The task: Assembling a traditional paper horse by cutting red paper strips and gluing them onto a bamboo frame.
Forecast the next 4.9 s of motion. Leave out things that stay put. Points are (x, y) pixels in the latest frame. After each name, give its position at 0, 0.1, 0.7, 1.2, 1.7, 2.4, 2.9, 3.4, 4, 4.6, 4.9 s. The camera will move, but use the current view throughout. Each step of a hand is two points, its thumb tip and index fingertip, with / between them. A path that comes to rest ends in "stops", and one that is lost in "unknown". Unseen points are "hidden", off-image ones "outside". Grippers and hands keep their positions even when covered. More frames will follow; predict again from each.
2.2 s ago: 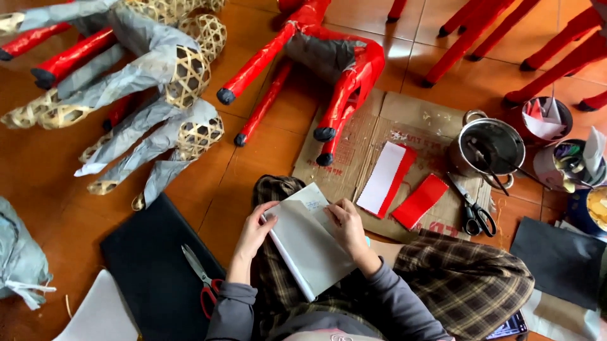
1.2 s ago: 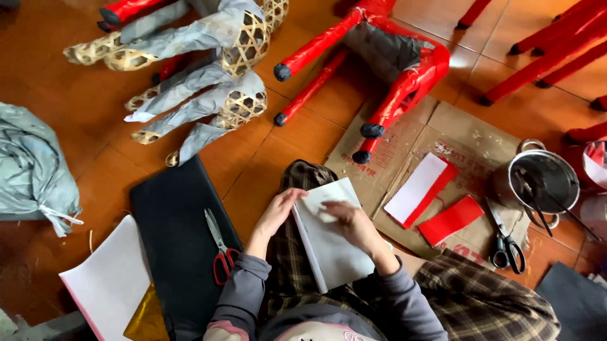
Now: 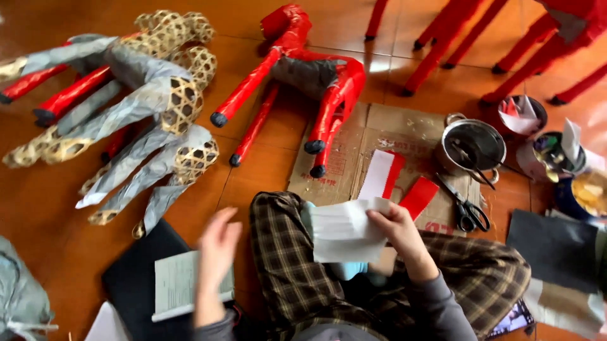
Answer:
white notebook page: (348, 230) (342, 227) (390, 228) (393, 199) (337, 188) (384, 239) (385, 223) (375, 218) (357, 208) (369, 226) (362, 211)
left hand: (233, 228)/(231, 213) (303, 219)/(302, 194) (389, 219)/(383, 221) (373, 224)/(373, 224) (322, 192)/(319, 191) (381, 218)/(387, 218) (312, 205)/(309, 203) (360, 201)/(366, 199) (362, 196)/(363, 193) (353, 197)/(365, 194) (359, 211)/(357, 190)
right hand: (371, 215)/(367, 216) (365, 217)/(364, 216) (394, 210)/(391, 219) (425, 199)/(412, 212) (487, 211)/(475, 214) (391, 202)/(384, 213) (453, 211)/(445, 215) (378, 229)/(380, 232) (372, 204)/(373, 184) (373, 207)/(370, 206) (375, 200)/(374, 185)

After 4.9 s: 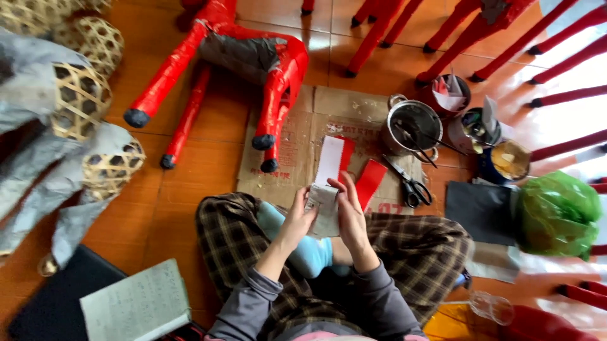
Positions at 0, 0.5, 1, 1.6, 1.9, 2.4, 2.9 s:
white notebook page: (323, 209) (283, 192) (266, 183) (230, 169) (259, 171) hidden hidden
red paper horse with grey belly: (245, 51) (245, 51) (245, 51) (270, 80) (270, 128) stops
left hand: (320, 209)/(315, 186) (276, 194)/(277, 178) (264, 185)/(262, 180) (220, 175)/(224, 173) (262, 174)/(256, 171) (315, 178)/(318, 173) (313, 176)/(312, 179)
right hand: (336, 197)/(334, 180) (299, 189)/(288, 188) (278, 139)/(266, 110) (370, 142)/(385, 124) (356, 189)/(377, 171) (388, 203)/(384, 176) (377, 199)/(381, 177)

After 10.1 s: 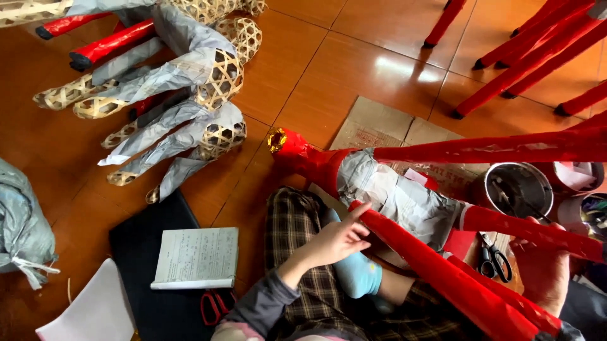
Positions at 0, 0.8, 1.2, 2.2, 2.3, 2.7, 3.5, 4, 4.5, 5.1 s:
red paper strip with white back: hidden (453, 238) (453, 238) (453, 238) (460, 236) (482, 212) (417, 199) (418, 210) (419, 205) (416, 202)
thin glue brush: hidden (528, 225) (528, 225) (528, 225) (528, 225) (528, 225) (515, 212) (491, 208) (424, 215) (415, 238)
left hand: (365, 244)/(368, 202) (310, 198)/(311, 192) (363, 208)/(360, 212) (414, 232)/(418, 231) (422, 241)/(429, 239) (449, 250)/(435, 215) (399, 217)/(388, 209) (396, 218)/(387, 215) (398, 219)/(396, 218) (394, 207)/(398, 217)

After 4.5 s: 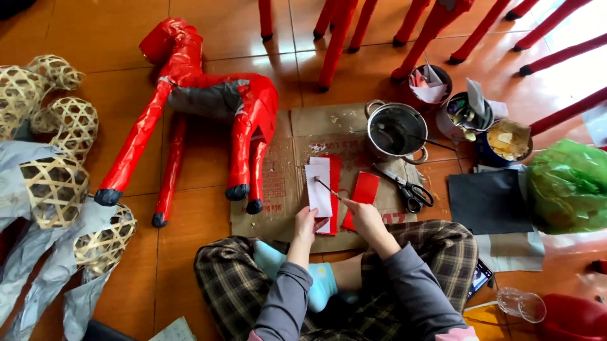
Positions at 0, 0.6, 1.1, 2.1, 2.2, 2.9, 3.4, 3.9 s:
thin glue brush: (333, 192) (335, 217) (346, 229) (336, 182) (329, 179) (338, 188) (342, 229) (401, 153)
left hand: (316, 207)/(316, 205) (310, 196)/(319, 202) (311, 205)/(312, 207) (315, 207)/(312, 207) (315, 206)/(312, 207) (316, 210)/(313, 209) (317, 208)/(316, 208) (316, 203)/(318, 199)
right hand: (352, 211)/(343, 199) (352, 239)/(343, 226) (363, 252)/(359, 241) (352, 212)/(345, 195) (347, 210)/(339, 190) (351, 216)/(345, 199) (368, 253)/(358, 244) (412, 180)/(410, 173)

